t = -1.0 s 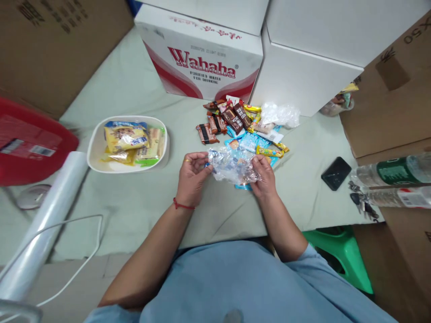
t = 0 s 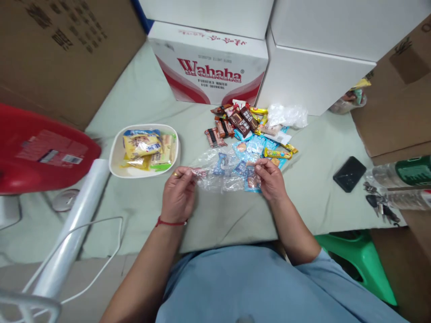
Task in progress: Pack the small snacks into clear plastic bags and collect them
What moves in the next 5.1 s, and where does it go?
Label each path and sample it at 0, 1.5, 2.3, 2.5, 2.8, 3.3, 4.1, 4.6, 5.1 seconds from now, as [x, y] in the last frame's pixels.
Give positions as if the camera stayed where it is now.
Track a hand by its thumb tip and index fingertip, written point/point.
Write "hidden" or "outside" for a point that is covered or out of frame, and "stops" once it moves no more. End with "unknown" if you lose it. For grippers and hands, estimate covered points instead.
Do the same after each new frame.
clear plastic bag: [226, 173] [207, 198] [229, 201] [247, 181] [253, 189] [243, 191] [229, 195] [217, 201] [227, 201]
left hand: [193, 171]/[191, 175] [203, 210]/[195, 196] [176, 217]/[165, 196] [210, 179]/[208, 186] [222, 164]/[214, 170] [216, 196]/[210, 173] [214, 203]/[206, 207] [173, 222]/[167, 218] [217, 215]/[195, 189]
right hand: [256, 166]/[256, 165] [208, 207]/[204, 196] [249, 193]/[250, 173] [239, 180]/[239, 170] [242, 180]/[239, 174] [232, 185]/[229, 175] [237, 185]/[229, 173] [228, 180]/[232, 180] [225, 185]/[228, 187]

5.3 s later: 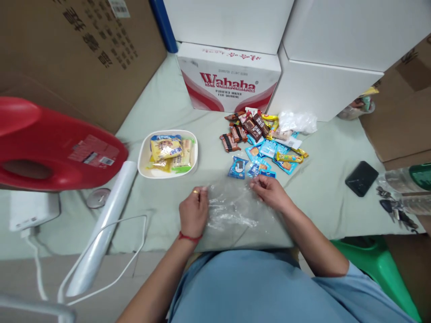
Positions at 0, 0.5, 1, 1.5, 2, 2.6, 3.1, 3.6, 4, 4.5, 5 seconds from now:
clear plastic bag: [234, 206] [237, 209] [231, 209] [232, 206] [228, 213] [229, 210] [229, 210] [229, 210] [229, 210] [229, 210] [225, 207]
red and white snack packet: [251, 112] [251, 112] [251, 112] [251, 112] [251, 112] [251, 112] [251, 112] [252, 109] [243, 181] [227, 207] [229, 207]
left hand: [206, 189]/[208, 197] [213, 198]/[218, 193] [204, 210]/[213, 186] [205, 204]/[214, 183] [197, 215]/[200, 196] [197, 215]/[197, 193] [197, 215]/[198, 194] [199, 215]/[198, 193] [200, 214]/[201, 194] [192, 217]/[190, 195] [179, 251]/[197, 235]
right hand: [249, 185]/[252, 187] [259, 185]/[262, 190] [250, 250]/[240, 248] [216, 265]/[208, 271] [254, 180]/[246, 177] [266, 124]/[266, 122] [261, 121]/[263, 124] [266, 105]/[264, 105] [252, 166]/[243, 166] [230, 196]/[223, 197] [260, 239]/[248, 230]

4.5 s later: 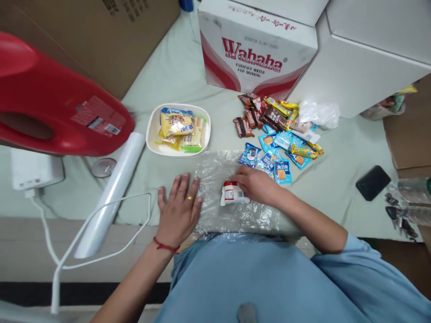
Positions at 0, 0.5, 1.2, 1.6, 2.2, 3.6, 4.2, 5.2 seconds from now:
clear plastic bag: [232, 196] [233, 193] [239, 181] [222, 179] [235, 181] [249, 188] [225, 187] [175, 137]
red and white snack packet: [234, 193] [237, 194] [237, 194] [232, 193] [238, 192] [238, 184] [224, 187] [174, 136]
left hand: [199, 198]/[199, 176] [184, 229]/[204, 217] [203, 177]/[199, 173] [192, 206]/[192, 190] [225, 205]/[238, 193] [238, 201]/[250, 198] [229, 205]/[235, 209] [175, 132]/[176, 129]
right hand: [240, 183]/[232, 183] [266, 228]/[256, 218] [278, 178]/[273, 174] [239, 197]/[232, 191] [238, 158]/[236, 158] [269, 193]/[259, 185] [226, 185]/[227, 190] [276, 164]/[269, 163]

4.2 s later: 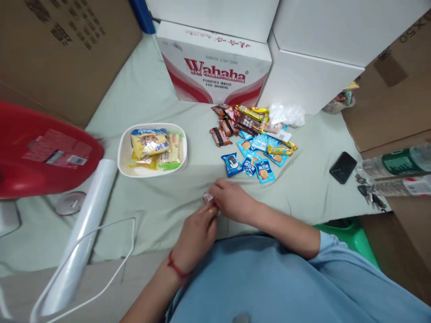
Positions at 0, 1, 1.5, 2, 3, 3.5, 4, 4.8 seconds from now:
clear plastic bag: [210, 198] [148, 158] [149, 160] stops
red and white snack packet: [209, 198] [147, 157] stops
clear plastic bag: hidden hidden hidden [293, 112] [267, 167] [250, 164] [256, 169] [254, 168]
left hand: [216, 215]/[223, 217] [147, 154]/[148, 151] [170, 145]/[154, 130] [181, 182]/[179, 171] [258, 160]/[258, 169] [244, 170]/[238, 175] [243, 170]/[235, 172] [224, 171]/[221, 174]
right hand: [211, 196]/[212, 200] [253, 167]/[247, 167] [279, 166]/[271, 165] [299, 116]/[294, 119] [264, 172]/[267, 170] [269, 156]/[269, 163] [274, 154]/[275, 160] [284, 161]/[280, 162]

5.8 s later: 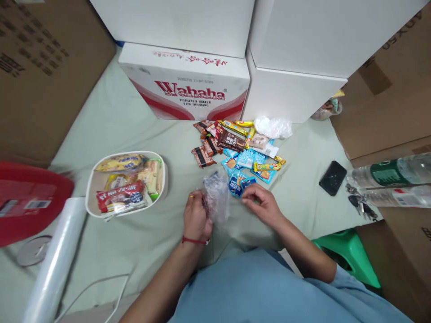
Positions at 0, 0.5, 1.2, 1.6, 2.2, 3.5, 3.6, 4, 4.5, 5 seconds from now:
clear plastic bag: [217, 196] [211, 194] [217, 193] [218, 190] [233, 194] [215, 191] [212, 194] [218, 211] [217, 221] [224, 222]
left hand: [203, 188]/[202, 197] [191, 189]/[190, 198] [171, 186]/[173, 197] [178, 188]/[176, 197] [205, 186]/[223, 165] [178, 197]/[181, 201] [174, 197]/[178, 201] [180, 209]/[186, 212] [168, 216]/[156, 211] [197, 216]/[197, 198]
right hand: [243, 199]/[243, 198] [230, 206]/[230, 208] [243, 195]/[244, 194] [253, 188]/[252, 189] [251, 197]/[240, 198] [247, 185]/[249, 187] [254, 189]/[256, 192] [255, 213]/[254, 186] [250, 190]/[250, 196] [279, 181]/[278, 185]

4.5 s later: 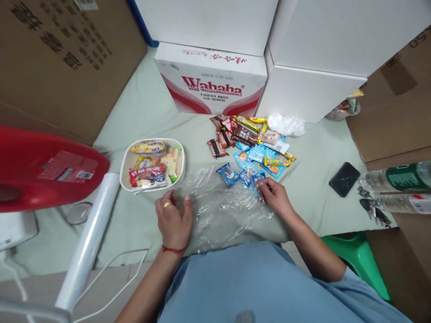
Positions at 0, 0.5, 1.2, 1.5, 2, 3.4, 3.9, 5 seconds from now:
dark brown snack packet: [245, 135] [245, 135] [239, 132] [241, 133] [306, 175] [301, 193] [250, 246] [221, 207]
left hand: [184, 197]/[174, 191] [208, 201]/[209, 185] [209, 200]/[209, 185] [209, 201]/[210, 185] [209, 200]/[208, 185] [207, 206]/[205, 186] [203, 207]/[200, 187] [202, 208]/[198, 189]
right hand: [259, 181]/[259, 187] [288, 175]/[286, 179] [242, 143]/[241, 128] [245, 140]/[242, 127] [309, 182]/[307, 169] [301, 198]/[307, 187] [259, 243]/[246, 230] [228, 211]/[220, 199]

